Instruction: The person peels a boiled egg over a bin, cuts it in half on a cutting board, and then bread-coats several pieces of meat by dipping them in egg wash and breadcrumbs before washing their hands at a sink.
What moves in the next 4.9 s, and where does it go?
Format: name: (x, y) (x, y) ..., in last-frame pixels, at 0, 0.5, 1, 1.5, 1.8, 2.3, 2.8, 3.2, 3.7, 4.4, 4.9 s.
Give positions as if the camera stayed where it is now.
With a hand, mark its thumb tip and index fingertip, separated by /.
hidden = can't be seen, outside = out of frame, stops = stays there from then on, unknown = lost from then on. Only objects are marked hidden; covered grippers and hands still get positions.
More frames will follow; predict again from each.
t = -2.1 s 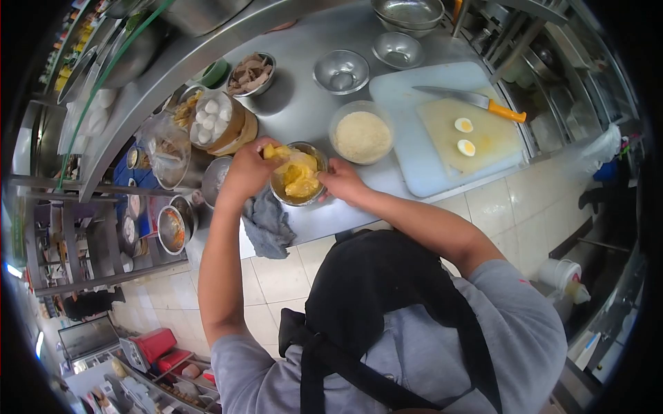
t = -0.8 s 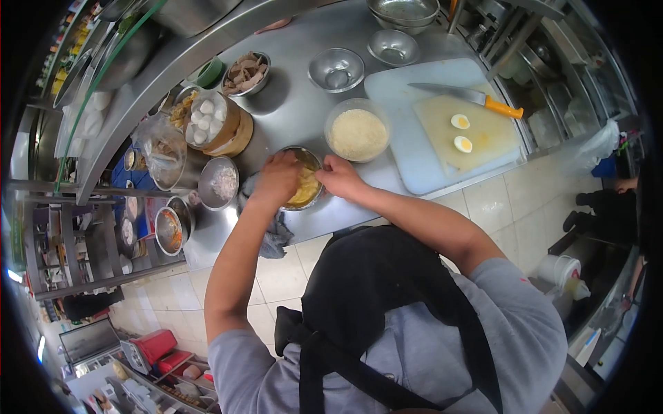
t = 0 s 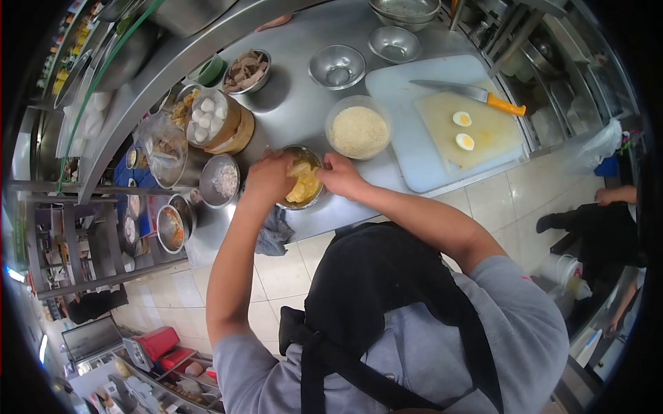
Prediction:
steel bowl of egg wash: (295, 177) (295, 181) (294, 181) (294, 179) (292, 179) (291, 179) (324, 178) (321, 178) stops
left hand: (292, 182)/(293, 169) (306, 183)/(306, 175) (303, 179)/(300, 171) (290, 174)/(289, 164) (299, 177)/(293, 167) (295, 176)/(290, 172) (319, 174)/(315, 169) (323, 172)/(316, 163) (324, 172)/(321, 160) (295, 169)/(295, 157) (288, 163)/(290, 151)
right hand: (317, 171)/(324, 172) (317, 175)/(324, 174) (316, 175)/(325, 175) (316, 174)/(324, 174) (315, 173)/(319, 174) (317, 178)/(321, 181) (346, 175)/(353, 177) (343, 173)/(351, 176) stops

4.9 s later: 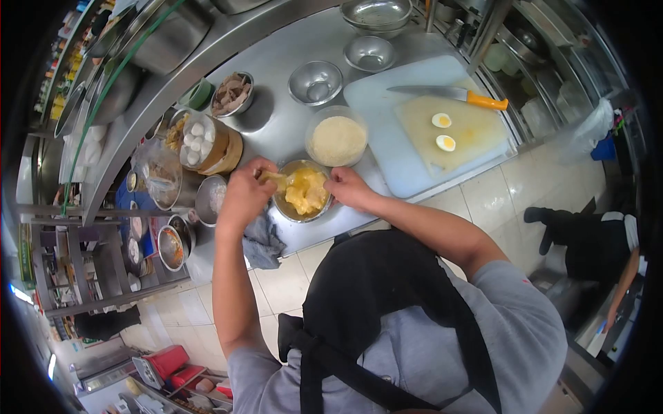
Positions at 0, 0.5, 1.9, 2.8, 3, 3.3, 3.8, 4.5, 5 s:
small piece of raw meat: (275, 178) (338, 137) (338, 138) (338, 141) (335, 145) (336, 143) (337, 136) (329, 134) (324, 133)
left hand: (269, 181)/(270, 169) (332, 134)/(334, 124) (350, 129)/(341, 132) (344, 129)/(339, 134) (345, 128)/(342, 133) (344, 130)/(338, 132) (337, 134)/(332, 122) (344, 123)/(338, 124) (334, 144)/(330, 133)

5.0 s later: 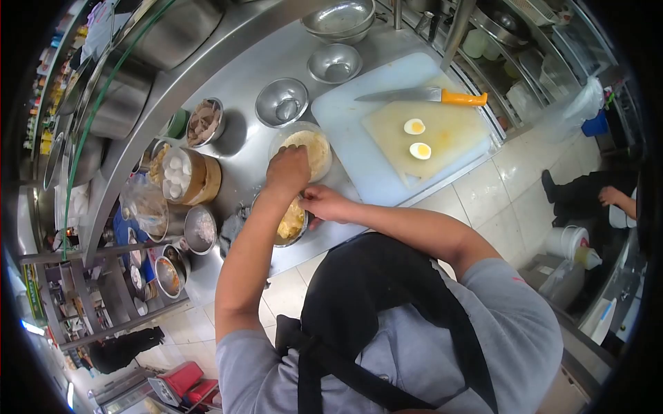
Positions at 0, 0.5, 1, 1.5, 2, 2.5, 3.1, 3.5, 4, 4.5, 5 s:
small piece of raw meat: (298, 150) (274, 121) (284, 105) stops
small piece of raw meat: hidden hidden (269, 205) (270, 213) (266, 196) (298, 163) (309, 161) (301, 157) stops
left hand: (304, 166)/(299, 155) (268, 119)/(265, 121) (251, 158)/(248, 147) (232, 176)/(230, 165) (233, 175)/(231, 163) (279, 142)/(277, 136) (308, 146)/(304, 138) (297, 155)/(296, 139) (287, 161)/(284, 152) (304, 147)/(303, 148) (299, 133)/(301, 136)
right hand: (298, 203)/(301, 207) (302, 204)/(305, 207) (270, 230)/(274, 223) (270, 220)/(279, 214) (265, 193)/(272, 192) (330, 173)/(326, 158) (358, 161)/(357, 154) (360, 162)/(359, 158) (362, 163)/(361, 159) (364, 158)/(363, 154) (366, 158)/(364, 154)

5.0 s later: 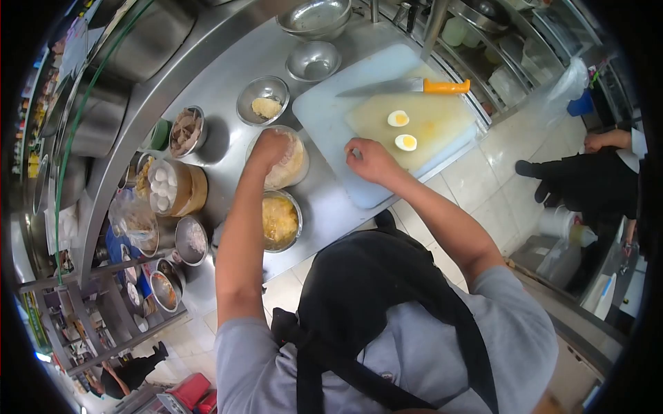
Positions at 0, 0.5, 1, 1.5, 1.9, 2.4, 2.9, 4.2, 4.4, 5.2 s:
small piece of raw meat: (287, 161) (285, 161) (284, 158) (283, 160) (281, 161) (280, 155) (267, 136) (264, 105) stops
small piece of raw meat: hidden hidden hidden hidden hidden hidden hidden (267, 211) (261, 210) (282, 156)
left hand: (282, 134)/(284, 137) (288, 155)/(280, 142) (274, 170)/(267, 155) (284, 149)/(283, 150) (282, 135)/(282, 140) (276, 152)/(271, 145) (254, 135)/(253, 131) (257, 153)/(257, 141) (253, 151)/(253, 138) (262, 135)/(262, 130)
right hand: (351, 155)/(350, 151) (351, 156)/(350, 152) (352, 155)/(351, 151) (353, 155)/(353, 152) (354, 154)/(354, 151) (353, 154)/(352, 151) (354, 155)/(352, 150) (262, 222)/(263, 212) (258, 219)/(259, 210) (305, 142)/(312, 136)

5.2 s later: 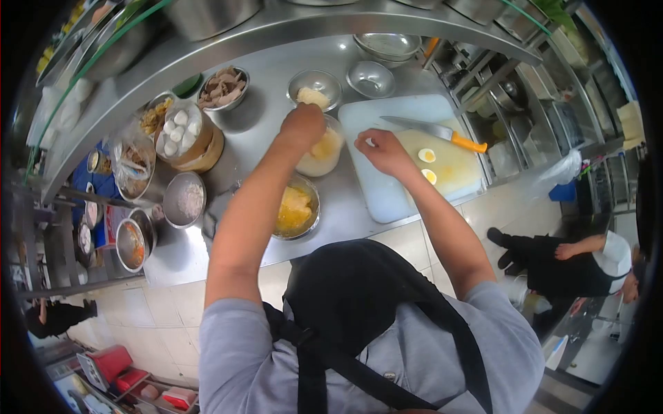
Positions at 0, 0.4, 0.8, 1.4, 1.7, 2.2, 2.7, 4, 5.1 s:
small piece of raw meat: (322, 148) (320, 145) (325, 143) (323, 142) (318, 143) (309, 129) (305, 136) (311, 142) (311, 148)
left hand: (314, 121)/(312, 118) (307, 148)/(319, 136) (319, 139)/(325, 124) (324, 126)/(319, 127) (319, 127)/(312, 128) (315, 141)/(313, 133) (305, 125)/(300, 120) (322, 160)/(314, 142) (311, 138)/(306, 138)
right hand: (357, 143)/(359, 141) (375, 162)/(374, 163) (378, 163)/(376, 165) (379, 163)/(377, 164) (380, 168)/(378, 169) (380, 168)/(379, 169) (381, 169)/(379, 168) stops

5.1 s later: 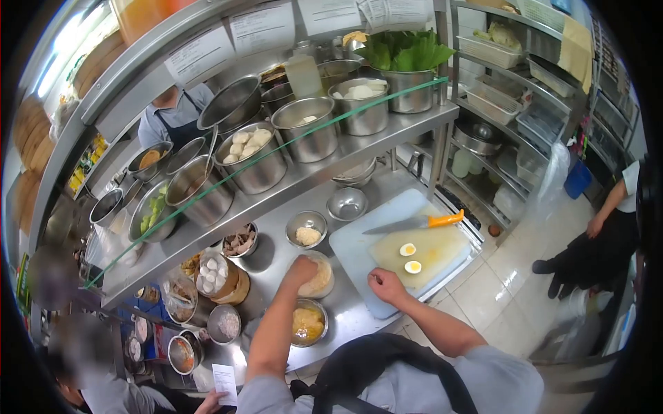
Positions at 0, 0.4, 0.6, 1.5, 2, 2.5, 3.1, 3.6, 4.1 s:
small piece of raw meat: (316, 274) (317, 276) (316, 275) (314, 272) (319, 270) (305, 270) (292, 245) (302, 237) (302, 237)
left hand: (313, 267)/(311, 267) (318, 267)/(319, 269) (317, 273)/(317, 273) (303, 279)/(303, 269) (312, 266)/(310, 265) (310, 284)/(308, 277) (280, 236)/(286, 236) (293, 270)/(293, 263) (290, 280)/(290, 272)
right hand: (369, 279)/(370, 279) (372, 277)/(372, 276) (368, 278)/(368, 278) (369, 278)/(369, 279) (369, 280)/(369, 281) (365, 285)/(366, 283) (323, 328)/(322, 323) (316, 328)/(314, 322) (305, 338)/(299, 333)

